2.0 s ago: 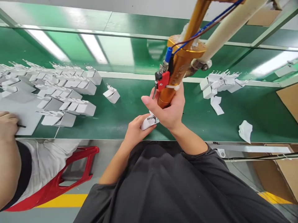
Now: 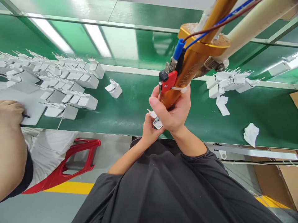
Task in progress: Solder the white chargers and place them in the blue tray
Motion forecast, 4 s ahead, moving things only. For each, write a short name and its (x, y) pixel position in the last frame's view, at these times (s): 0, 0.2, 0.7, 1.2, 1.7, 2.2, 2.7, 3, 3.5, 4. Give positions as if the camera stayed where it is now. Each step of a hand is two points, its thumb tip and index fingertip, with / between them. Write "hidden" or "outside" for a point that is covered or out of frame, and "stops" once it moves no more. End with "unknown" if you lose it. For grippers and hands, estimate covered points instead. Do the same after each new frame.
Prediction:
white charger: (157, 122) (158, 121) (150, 121) (151, 121) (146, 114) (147, 113) (149, 113) (149, 114) (151, 114) (155, 115)
orange hanging dispenser tool: (183, 77) (183, 77) (208, 81) (226, 76) (249, 68) stops
black tweezers: (177, 109) (177, 109) (177, 109) (177, 109) (171, 109) (164, 119) (162, 122) (163, 119) (165, 119) (169, 119)
left hand: (167, 124)/(158, 114) (169, 124)/(159, 113) (155, 124)/(152, 116) (155, 124)/(154, 117) (151, 119)/(149, 111) (151, 115)/(146, 107) (152, 117)/(147, 107) (152, 117)/(147, 107) (155, 118)/(151, 109) (158, 119)/(154, 109)
right hand: (152, 96)/(158, 84) (153, 97)/(161, 80) (194, 87)/(194, 79) unknown

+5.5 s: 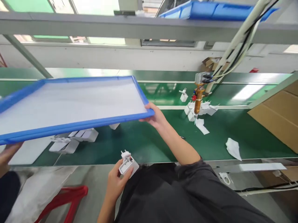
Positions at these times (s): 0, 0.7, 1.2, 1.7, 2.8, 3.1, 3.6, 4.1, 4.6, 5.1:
white charger: (128, 165) (139, 161) (124, 146) (106, 154) (136, 157) (138, 161) (136, 165) (136, 155) (151, 141) (157, 139)
blue tray with white liner: hidden (155, 115) hidden hidden (142, 122) (139, 122) stops
white charger: (184, 97) (184, 97) (184, 97) (184, 97) (184, 97) (184, 97) (150, 93) (179, 108) (184, 112) (184, 112)
left hand: (132, 167)/(129, 160) (142, 163)/(142, 156) (128, 149)/(127, 142) (109, 154)/(112, 150) (137, 159)/(138, 154) (137, 163)/(140, 158) (138, 168)/(139, 163) (139, 157)/(141, 151) (157, 145)/(151, 138) (163, 144)/(158, 133)

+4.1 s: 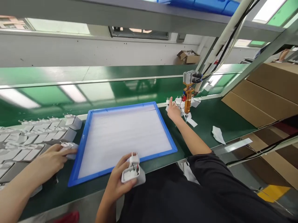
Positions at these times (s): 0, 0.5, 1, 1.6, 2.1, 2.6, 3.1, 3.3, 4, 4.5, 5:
white charger: (133, 174) (149, 153) (154, 148) (153, 148) (151, 153) (155, 151) (152, 154) (152, 154) (134, 141) (101, 113) (100, 113)
white charger: (168, 107) (174, 111) (174, 111) (174, 111) (174, 111) (174, 111) (174, 111) (174, 111) (174, 111) (174, 111) (173, 105)
left hand: (137, 176)/(138, 166) (156, 156)/(148, 148) (162, 153)/(154, 141) (160, 151)/(153, 140) (152, 150)/(148, 140) (149, 161)/(147, 141) (151, 160)/(148, 149) (151, 159)/(148, 150) (131, 139)/(133, 136) (105, 115)/(93, 109) (115, 109)/(90, 96)
right hand: (168, 110)/(172, 99) (159, 156)/(153, 145) (161, 151)/(158, 142) (160, 154)/(157, 142) (158, 159)/(154, 149) (158, 157)/(157, 147) (157, 159)/(155, 149) (156, 159)/(154, 150) (172, 130)/(166, 129) (170, 125)/(168, 117) (168, 107)/(170, 97)

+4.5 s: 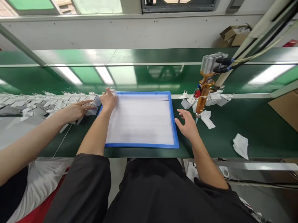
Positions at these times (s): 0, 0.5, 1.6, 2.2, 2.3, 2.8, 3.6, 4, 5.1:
orange hanging dispenser tool: (204, 96) (204, 96) (204, 96) (204, 96) (204, 96) (204, 96) (142, 96) (132, 100) (133, 101)
white charger: (186, 103) (187, 98) (156, 119) (140, 129) (139, 130) (143, 130) (139, 129) (135, 134) (133, 137)
white charger: (211, 95) (211, 95) (211, 95) (178, 83) (177, 86) (178, 106) stops
left hand: (116, 97)/(107, 90) (123, 93)/(101, 78) (161, 125)/(152, 115) (143, 135)/(139, 130) (141, 136)/(139, 130) (146, 137)/(135, 123) (141, 132)/(138, 125) (137, 137)/(136, 129) (136, 139)/(134, 132)
right hand: (176, 119)/(176, 110) (181, 100)/(185, 87) (165, 95)/(166, 84) (177, 84)/(181, 83) (176, 88)/(180, 87) (197, 110)/(205, 103) (129, 107)/(141, 101) (116, 113)/(131, 102) (116, 117)/(126, 108)

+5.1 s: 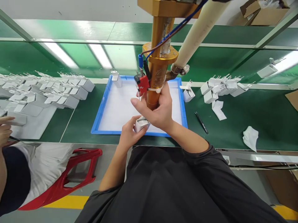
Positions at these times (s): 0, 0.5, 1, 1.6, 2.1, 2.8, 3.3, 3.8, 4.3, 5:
orange hanging dispenser tool: (156, 81) (143, 83) (148, 81) (202, 91) (240, 86) (233, 76) stops
black tweezers: (202, 123) (202, 123) (202, 123) (202, 123) (202, 123) (202, 128) (193, 130) (192, 131) (190, 131) (194, 126)
white charger: (142, 125) (143, 126) (145, 125) (145, 129) (158, 124) (177, 122) (177, 122) (177, 122) (176, 124) (167, 123)
left hand: (145, 127)/(142, 119) (149, 127)/(141, 119) (152, 127)/(142, 120) (147, 131)/(145, 125) (161, 129)/(158, 121) (177, 126)/(176, 116) (178, 125)/(178, 114) (178, 125)/(178, 115) (176, 127)/(177, 117) (168, 129)/(167, 118)
right hand: (132, 101)/(143, 90) (116, 103)/(131, 91) (121, 104)/(133, 90) (187, 98)/(191, 92) (215, 112)/(226, 103) (196, 134)/(195, 128) (194, 134)/(190, 126) (192, 134)/(189, 126) (197, 136)/(191, 129) (200, 129)/(193, 123)

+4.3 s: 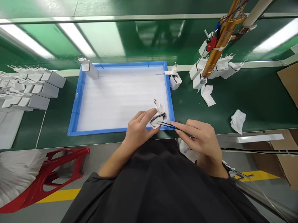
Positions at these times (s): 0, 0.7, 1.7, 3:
orange hanging dispenser tool: (217, 51) (217, 51) (216, 62) (217, 71)
black tweezers: (171, 126) (176, 120) (184, 116) (184, 116)
white charger: (158, 119) (150, 118) (139, 113) (97, 68)
left hand: (158, 122)/(158, 112) (150, 125)/(150, 112) (138, 117)/(143, 102) (103, 72)/(94, 64)
right hand: (179, 130)/(172, 124) (183, 122)/(175, 116) (200, 85)/(201, 78) (194, 95)/(196, 90)

